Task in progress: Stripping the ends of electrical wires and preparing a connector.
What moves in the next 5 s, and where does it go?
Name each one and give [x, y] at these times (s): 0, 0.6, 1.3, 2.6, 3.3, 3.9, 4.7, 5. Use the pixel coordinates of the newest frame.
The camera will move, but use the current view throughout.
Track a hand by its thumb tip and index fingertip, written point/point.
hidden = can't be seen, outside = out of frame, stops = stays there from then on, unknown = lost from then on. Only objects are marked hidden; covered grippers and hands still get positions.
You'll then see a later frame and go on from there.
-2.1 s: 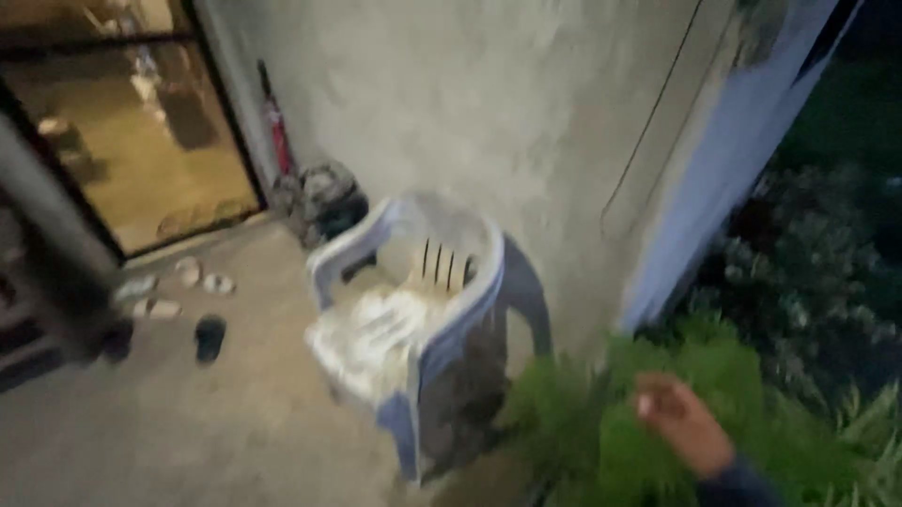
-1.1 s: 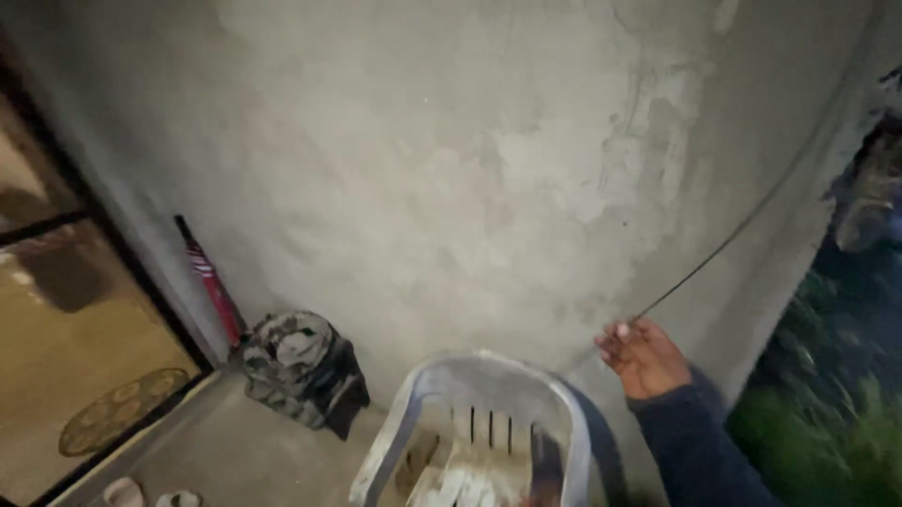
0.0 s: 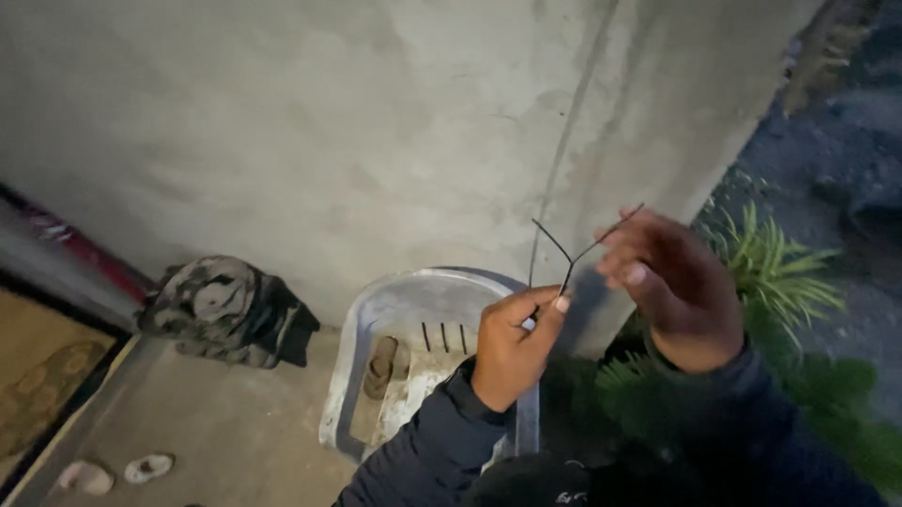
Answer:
thin black cable: [568, 275] [534, 215] [550, 140] hidden [440, 273] [455, 267] [429, 305] [448, 295]
left hand: [560, 300]/[562, 290] [558, 282]/[571, 279] [545, 239]/[571, 218] unknown
right hand: [632, 271]/[631, 222] [591, 297]/[604, 281] [672, 413]/[671, 392] [576, 234]/[570, 208] [580, 465]/[556, 438] [604, 407]/[605, 381] [629, 384]/[635, 384] [672, 497]/[644, 474]

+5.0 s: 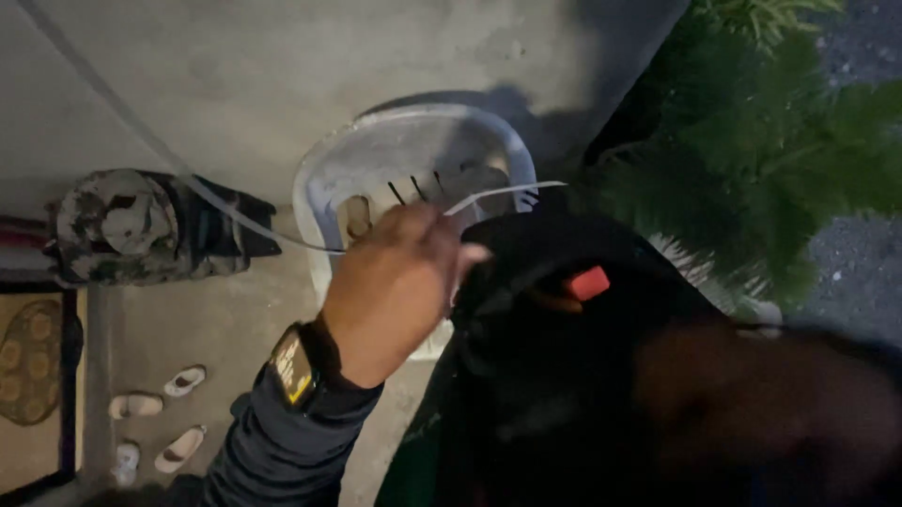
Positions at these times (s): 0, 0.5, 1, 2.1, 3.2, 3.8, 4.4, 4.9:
thin black cable: [289, 241] [401, 172] [394, 173] [439, 153] [353, 135] [300, 196] [281, 232] [294, 231]
orange-handled cutting pliers: hidden hidden hidden [663, 238] [585, 252] [578, 282] [593, 272] [593, 259]
left hand: [466, 254]/[449, 225] [572, 239]/[549, 241] [597, 208]/[572, 214] [458, 207]/[460, 191] [475, 228]/[464, 216] [488, 278]/[484, 271] [496, 294]/[490, 279] [488, 280]/[484, 264]
right hand: [699, 340]/[656, 309] [654, 360]/[602, 364] [560, 305]/[566, 301] [625, 266]/[600, 229] [603, 301]/[560, 244] [590, 318]/[554, 280] [606, 310]/[558, 247] [608, 300]/[568, 238]

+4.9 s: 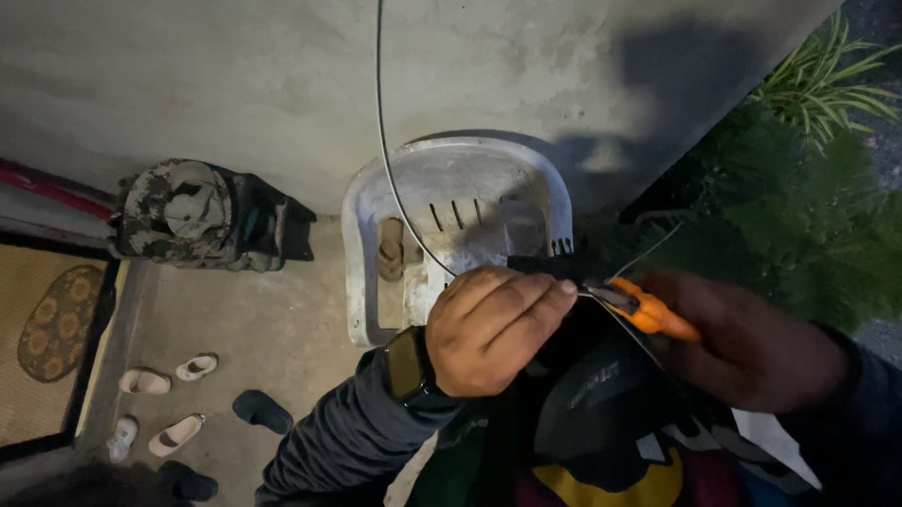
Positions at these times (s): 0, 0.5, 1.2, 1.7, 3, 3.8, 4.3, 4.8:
thin black cable: [409, 225] [439, 192] [366, 223] [370, 247] [370, 269] [445, 234] [490, 142] [428, 163]
orange-handled cutting pliers: [643, 308] [678, 251] [640, 298] [642, 306] [630, 294] [678, 377] [691, 425] [666, 368]
left hand: [565, 302]/[568, 286] [547, 250]/[548, 226] [555, 264]/[559, 245] [570, 280]/[578, 259] [558, 286]/[570, 258] [636, 338]/[607, 301] [665, 227]/[661, 213] [608, 241]/[609, 223]
right hand: [652, 349]/[621, 285] [673, 295]/[650, 248] [655, 347]/[626, 307] [655, 351]/[620, 308] [638, 336]/[618, 314] [684, 451]/[652, 380] [679, 490]/[634, 412] [626, 438]/[593, 358]

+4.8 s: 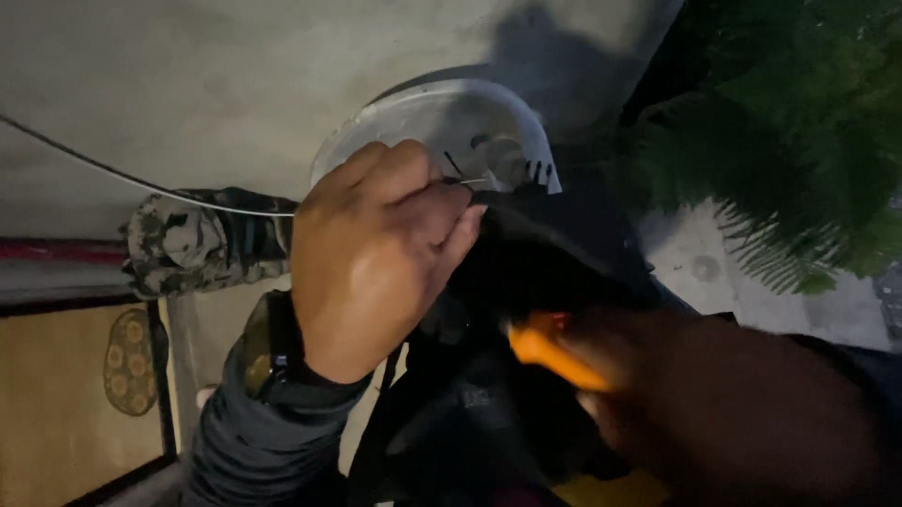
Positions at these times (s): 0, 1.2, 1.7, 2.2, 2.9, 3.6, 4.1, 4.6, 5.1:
thin black cable: [218, 207] [281, 213] [282, 217] [268, 214] [264, 230] hidden hidden [366, 201] [369, 222]
orange-handled cutting pliers: [550, 349] [501, 343] stops
small orange wire stripper: hidden hidden hidden hidden [532, 273] [440, 349] [297, 264] [320, 228] [310, 232]
left hand: [473, 221]/[463, 204] [507, 224]/[484, 232] [503, 229]/[480, 234] [489, 236]/[463, 238] [488, 251]/[466, 231] [426, 330]/[457, 315] [256, 269]/[292, 236] [314, 247]/[320, 186] [311, 249]/[306, 204]
right hand: [568, 407]/[531, 327] [544, 283]/[520, 253] [539, 274]/[525, 252] [542, 321]/[532, 298] [564, 294]/[535, 261] [479, 239]/[427, 200] [490, 201]/[454, 201] [389, 212]/[380, 183] [389, 238]/[379, 215]

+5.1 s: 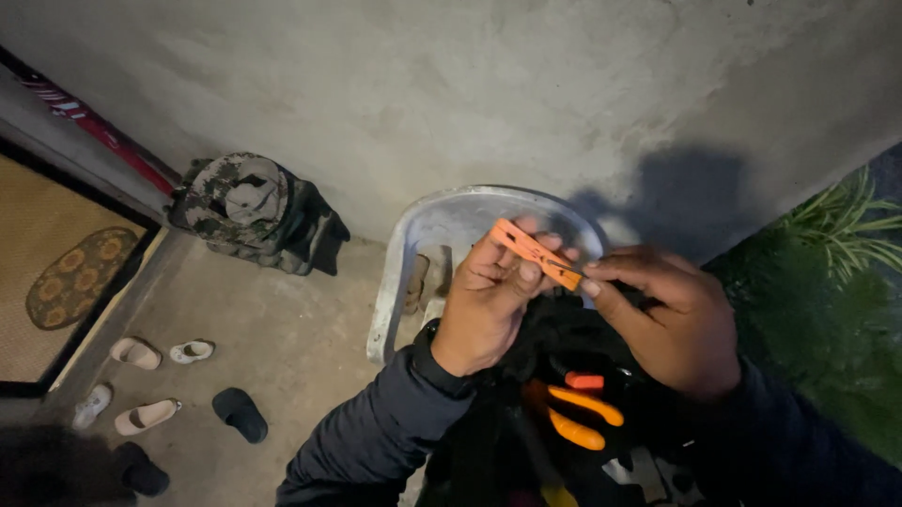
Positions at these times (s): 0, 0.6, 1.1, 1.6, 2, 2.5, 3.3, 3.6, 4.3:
thin black cable: [581, 270] [578, 254] [589, 261] [600, 268] [588, 288] [589, 295] [594, 303] [586, 298] [585, 296]
small orange wire stripper: [537, 253] [559, 269] [575, 286] [532, 257] [512, 249] [504, 245] [501, 244] [520, 257] [535, 273]
left hand: [534, 265]/[543, 234] [559, 289]/[567, 277] [550, 292]/[579, 290] [509, 263]/[532, 236] [498, 260]/[524, 239] [491, 258]/[521, 241] [489, 259]/[517, 239] [511, 271]/[534, 263] [527, 284]/[549, 265]
right hand: [589, 289]/[592, 270] [602, 275]/[601, 262] [603, 280]/[602, 266] [611, 289]/[610, 274] [608, 315]/[614, 290] [605, 319]/[611, 297] [610, 327]/[611, 304] [608, 320]/[609, 299] [603, 316]/[600, 290]

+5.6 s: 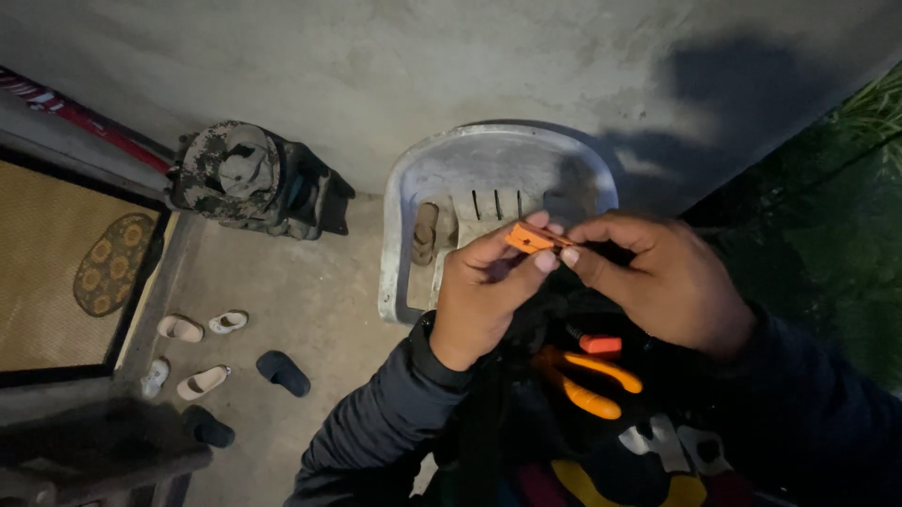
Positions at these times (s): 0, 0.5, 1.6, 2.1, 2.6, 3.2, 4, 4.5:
thin black cable: [567, 241] [570, 250] [591, 265] [676, 230] [676, 272] [661, 285] outside outside
small orange wire stripper: [533, 239] [528, 252] [495, 249] [530, 241] [649, 306] [640, 295] hidden hidden
left hand: [542, 259]/[550, 222] [547, 259]/[538, 231] [557, 256]/[516, 254] [521, 258]/[536, 250] [658, 333]/[662, 305] [591, 306]/[580, 303] [608, 354]/[643, 355] [604, 301]/[625, 293]
right hand: [563, 255]/[567, 245] [572, 270]/[571, 240] [609, 283]/[612, 272] [693, 269]/[700, 242] [670, 329]/[668, 291] [651, 323]/[660, 306] [762, 347]/[764, 326] [682, 347]/[704, 292]

